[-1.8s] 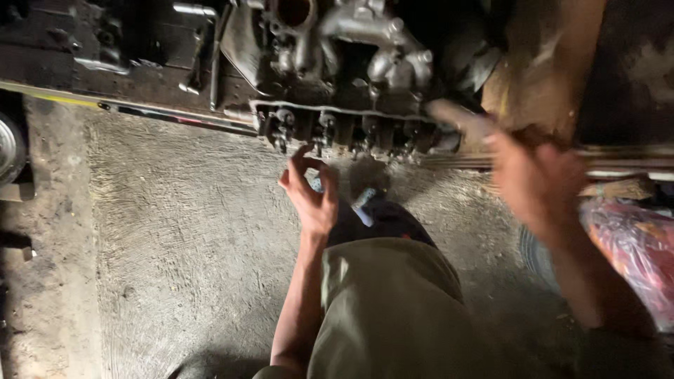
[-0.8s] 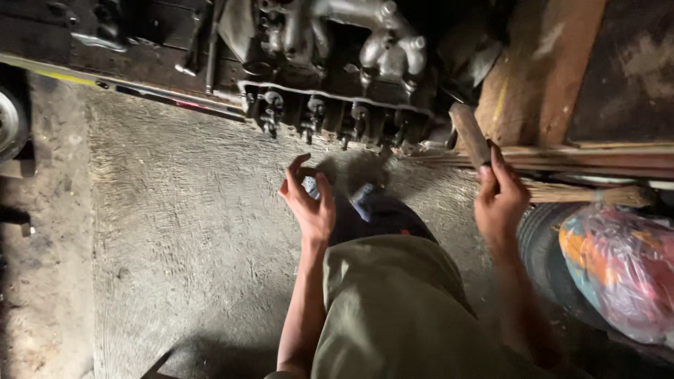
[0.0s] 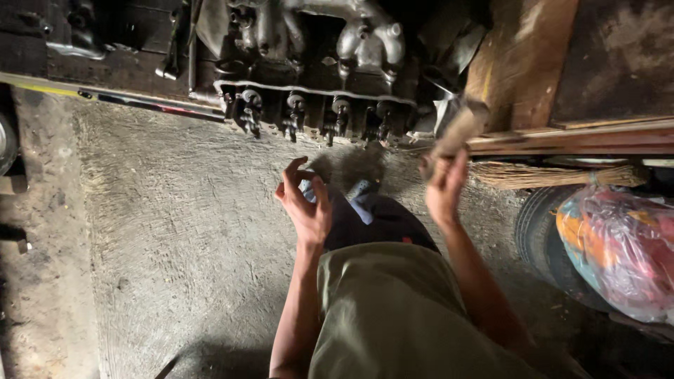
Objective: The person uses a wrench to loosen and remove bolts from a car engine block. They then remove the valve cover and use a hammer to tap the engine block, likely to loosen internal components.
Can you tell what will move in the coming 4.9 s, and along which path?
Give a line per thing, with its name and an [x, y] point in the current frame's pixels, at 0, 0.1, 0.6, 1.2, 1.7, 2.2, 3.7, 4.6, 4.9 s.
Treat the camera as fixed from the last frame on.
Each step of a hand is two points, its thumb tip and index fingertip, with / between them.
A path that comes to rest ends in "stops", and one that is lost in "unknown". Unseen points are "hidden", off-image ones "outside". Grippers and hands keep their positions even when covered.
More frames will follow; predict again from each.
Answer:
wooden-handled wire brush: [455, 135] [420, 135] [404, 152] [414, 172] [426, 148] [454, 128] [427, 138] [408, 124] [353, 157]
left hand: [316, 175]/[304, 158] [318, 176]/[307, 158] [319, 178]/[308, 160] [318, 182]/[313, 166] [343, 181]/[334, 161] [357, 180]/[344, 162] [320, 189]/[305, 172] [278, 184]/[264, 169] [225, 188]/[210, 172]
right hand: [442, 159]/[441, 147] [410, 166]/[412, 160] [399, 169]/[398, 159] [417, 180]/[406, 181] [438, 166]/[440, 152] [443, 154]/[438, 150] [428, 159]/[417, 146] [404, 132]/[398, 129] [354, 165]/[351, 166]

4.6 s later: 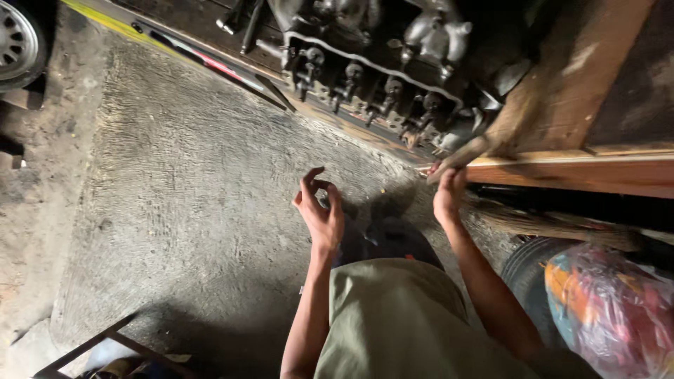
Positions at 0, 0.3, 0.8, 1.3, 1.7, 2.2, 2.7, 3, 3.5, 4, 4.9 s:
wooden-handled wire brush: [459, 159] [384, 173] [257, 131] [249, 84] [232, 70] [168, 70] [130, 54] [123, 49] [152, 61] [163, 65] [172, 77]
small dark metal clip: hidden hidden hidden hidden hidden [197, 50] [174, 49] [183, 67] hidden hidden hidden
left hand: [331, 186]/[322, 168] [278, 177]/[268, 157] [239, 151]/[234, 134] [237, 74]/[236, 53] [253, 69]/[249, 54] [196, 56]/[201, 55] [173, 62]/[175, 60] [176, 77]/[173, 68] [158, 64]/[157, 53] [157, 68]/[163, 60] [153, 80]/[156, 69]
right hand: [455, 166]/[447, 160] [392, 182]/[387, 182] [298, 159]/[297, 162] [298, 122]/[299, 118] [291, 123]/[294, 119] [243, 124]/[248, 120] [213, 109]/[222, 109] [207, 106]/[218, 103] [209, 110]/[221, 100] [219, 110]/[226, 108] [214, 110]/[230, 111]

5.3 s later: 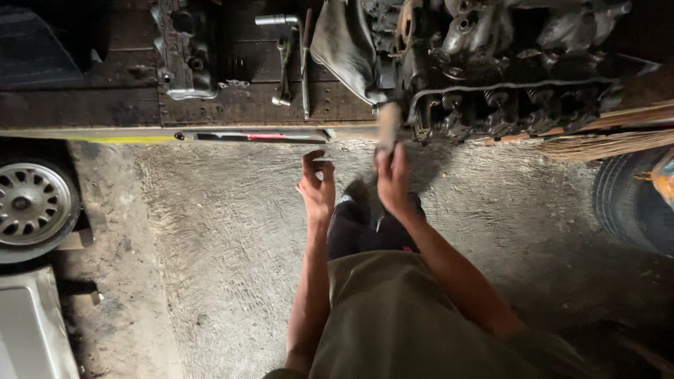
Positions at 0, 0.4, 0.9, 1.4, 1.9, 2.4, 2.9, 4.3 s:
wooden-handled wire brush: [388, 133] [399, 138] [376, 123] [338, 111] [274, 73] [255, 47] [248, 31] [248, 31]
ratchet wrench with dark grip: [285, 73] [285, 73] [285, 73] [285, 73] [285, 73] [285, 73] [304, 57] [268, 35]
left hand: [328, 163]/[322, 151] [320, 165]/[315, 155] [317, 159]/[308, 149] [308, 143]/[299, 134] [236, 95]/[226, 81] [191, 37]/[186, 25] [194, 34]/[194, 26] [217, 57]/[220, 43]
right hand: [381, 157]/[379, 161] [391, 164]/[388, 161] [379, 144]/[378, 149] [355, 135]/[351, 134] [288, 104]/[292, 86] [261, 74]/[271, 57] [279, 58]/[290, 48] outside

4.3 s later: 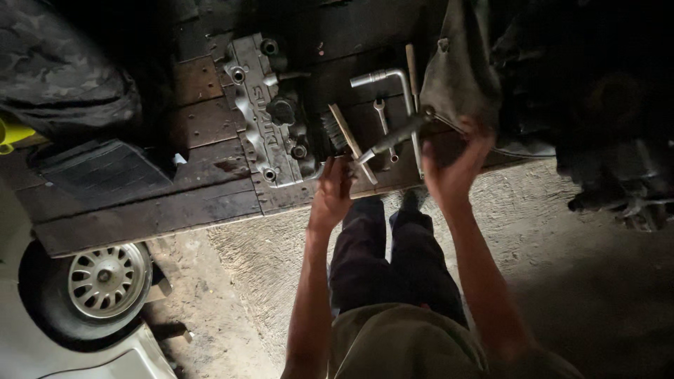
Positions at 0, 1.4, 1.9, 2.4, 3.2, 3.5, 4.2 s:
ratchet wrench with dark grip: [392, 139] [604, 223] [644, 203] [638, 196] [627, 201] [654, 207] outside
left hand: [347, 175]/[349, 160] [584, 266]/[593, 246] [604, 246]/[608, 224] [618, 241]/[616, 219] [619, 238]/[619, 217] [608, 237]/[610, 217] [587, 230]/[587, 209]
right hand: [418, 142]/[453, 120] [661, 245]/[622, 216] outside/[673, 204] outside/[668, 196] [670, 216]/[649, 205] outside outside

